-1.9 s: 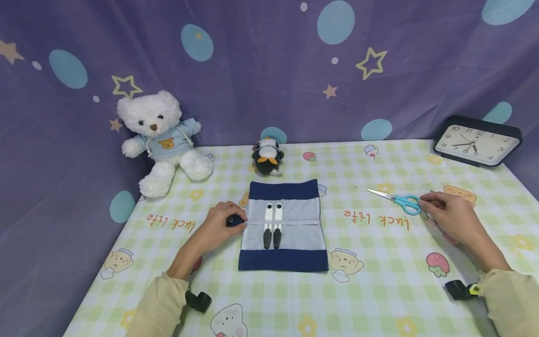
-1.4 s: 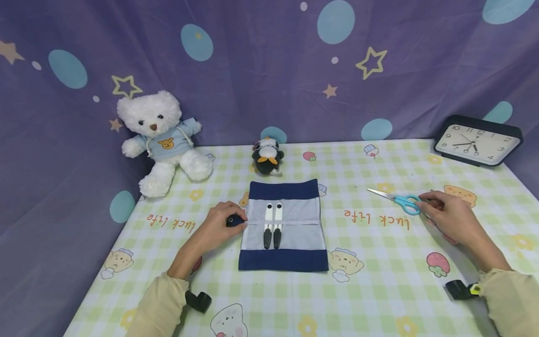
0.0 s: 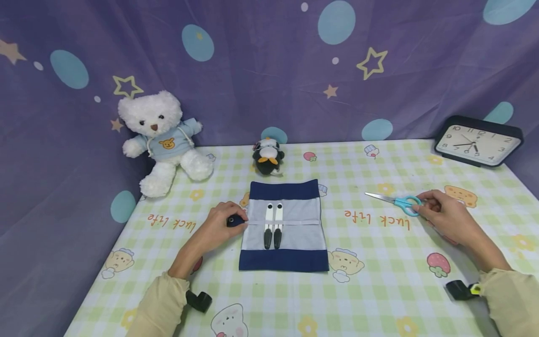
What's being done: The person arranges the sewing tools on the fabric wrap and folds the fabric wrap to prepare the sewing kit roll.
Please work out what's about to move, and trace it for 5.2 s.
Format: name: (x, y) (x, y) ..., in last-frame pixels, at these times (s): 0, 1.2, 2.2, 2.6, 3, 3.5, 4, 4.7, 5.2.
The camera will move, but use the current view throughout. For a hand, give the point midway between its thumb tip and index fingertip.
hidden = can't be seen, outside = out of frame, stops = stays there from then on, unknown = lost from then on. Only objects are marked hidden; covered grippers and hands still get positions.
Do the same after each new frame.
light blue handled scissors: (395, 201) (395, 197) (395, 193) (385, 191) (373, 187) (354, 186) (336, 188) (317, 195) (309, 199)
right hand: (409, 201) (413, 192) (410, 182) (399, 178) (385, 175) (365, 172) (346, 173) (324, 178) (312, 180)

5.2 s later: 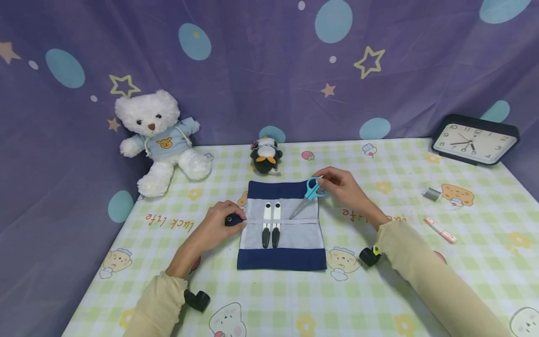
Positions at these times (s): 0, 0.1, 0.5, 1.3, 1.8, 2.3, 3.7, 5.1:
light blue handled scissors: (307, 198) (306, 198) (303, 197) (297, 201) (295, 204) (292, 212) (291, 218) (292, 218)
right hand: (310, 179) (308, 178) (302, 178) (292, 181) (290, 184) (285, 191) (280, 199) (385, 182)

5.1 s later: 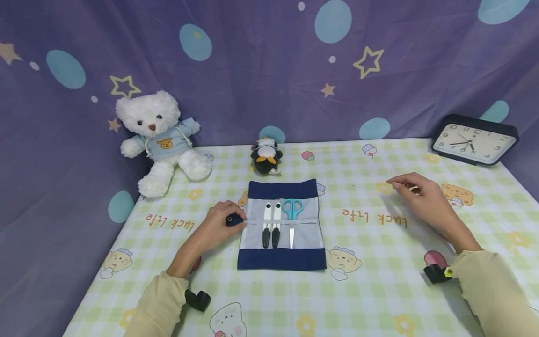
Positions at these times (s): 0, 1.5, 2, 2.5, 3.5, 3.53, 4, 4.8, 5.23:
gray thread spool: hidden (431, 194) (432, 193) (430, 192) (372, 191) (371, 191) (350, 194) (323, 201) (314, 207)
left hand: (241, 223) (294, 222) stops
right hand: (385, 182) (430, 193) (432, 193) (429, 191) (371, 190) (369, 190) (347, 192) (319, 196) (310, 200)

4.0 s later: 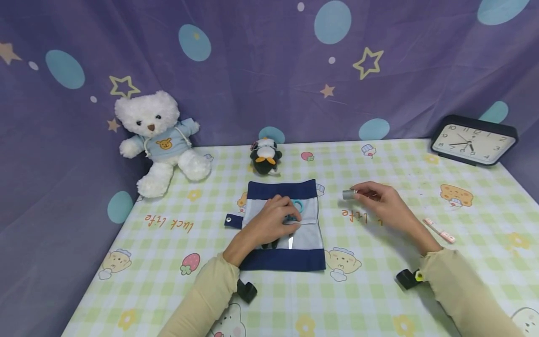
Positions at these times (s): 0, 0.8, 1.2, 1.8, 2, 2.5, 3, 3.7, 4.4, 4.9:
gray thread spool: (349, 195) (322, 202) (313, 208) (311, 212) (310, 213) stops
right hand: (346, 193) (319, 197) (309, 201) (305, 204) (304, 206) (303, 207) stops

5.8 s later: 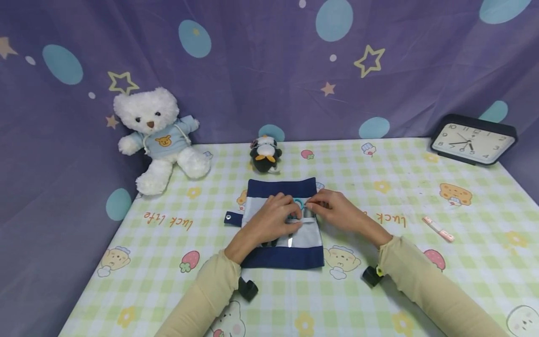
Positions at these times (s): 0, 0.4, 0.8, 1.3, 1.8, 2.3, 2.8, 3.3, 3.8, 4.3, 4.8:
left hand: (294, 223) (294, 222) (294, 222) (295, 222) (295, 222) (294, 221) (294, 222) (294, 222) (295, 222) (292, 222) (275, 217)
right hand: (301, 206) (301, 206) (301, 208) (301, 210) (301, 211) (301, 212) (301, 214) (301, 216) (301, 213) (324, 202) (368, 195)

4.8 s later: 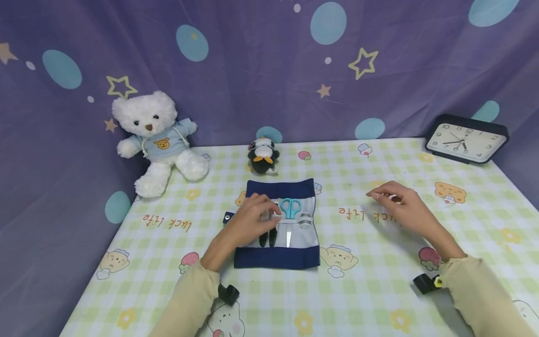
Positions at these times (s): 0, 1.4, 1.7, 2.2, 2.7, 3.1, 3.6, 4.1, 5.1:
pink and white seam ripper: hidden (434, 227) (432, 226) (424, 220) (410, 211) (396, 203) (368, 193) (331, 189) (276, 193)
left hand: (273, 218) (235, 217) (236, 219) (237, 222) stops
right hand: (364, 195) (438, 233) (439, 232) (430, 221) (415, 210) (401, 200) (370, 188) (334, 183) (276, 187)

